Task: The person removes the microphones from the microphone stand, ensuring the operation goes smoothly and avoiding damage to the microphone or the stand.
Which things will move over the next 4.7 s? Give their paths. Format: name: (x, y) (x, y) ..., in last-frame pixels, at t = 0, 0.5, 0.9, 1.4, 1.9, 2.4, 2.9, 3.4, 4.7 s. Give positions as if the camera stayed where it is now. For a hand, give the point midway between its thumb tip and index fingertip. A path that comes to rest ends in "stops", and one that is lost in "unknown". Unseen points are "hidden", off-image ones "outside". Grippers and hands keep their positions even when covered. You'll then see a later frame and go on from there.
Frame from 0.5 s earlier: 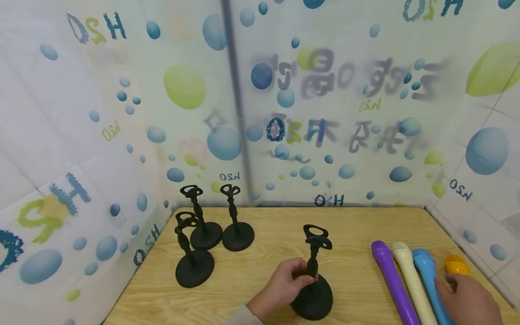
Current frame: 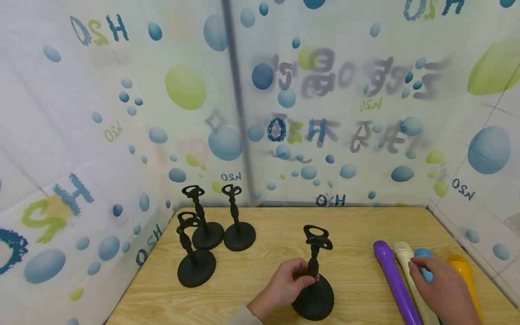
right hand: (408, 264) (360, 255) (329, 256) (310, 261) (301, 264) (301, 267) (301, 262) (309, 265) (299, 264)

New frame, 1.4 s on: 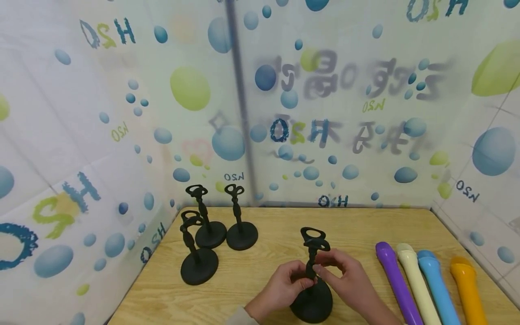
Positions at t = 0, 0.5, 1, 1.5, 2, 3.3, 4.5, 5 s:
right hand: (311, 260) (302, 264) (302, 266) (302, 262) (310, 264) (300, 263) (317, 233) (316, 234)

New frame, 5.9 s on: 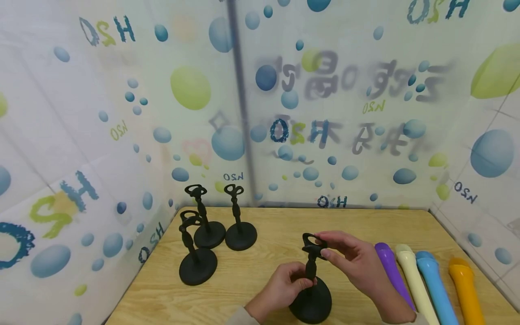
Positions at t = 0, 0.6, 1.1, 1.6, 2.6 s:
black microphone stand: (310, 277) (308, 276) (297, 270) (272, 260) (232, 248)
left hand: (310, 278) (306, 277) (296, 273) (272, 263) (231, 250)
right hand: (317, 243) (320, 243) (323, 245) (326, 247) (328, 251)

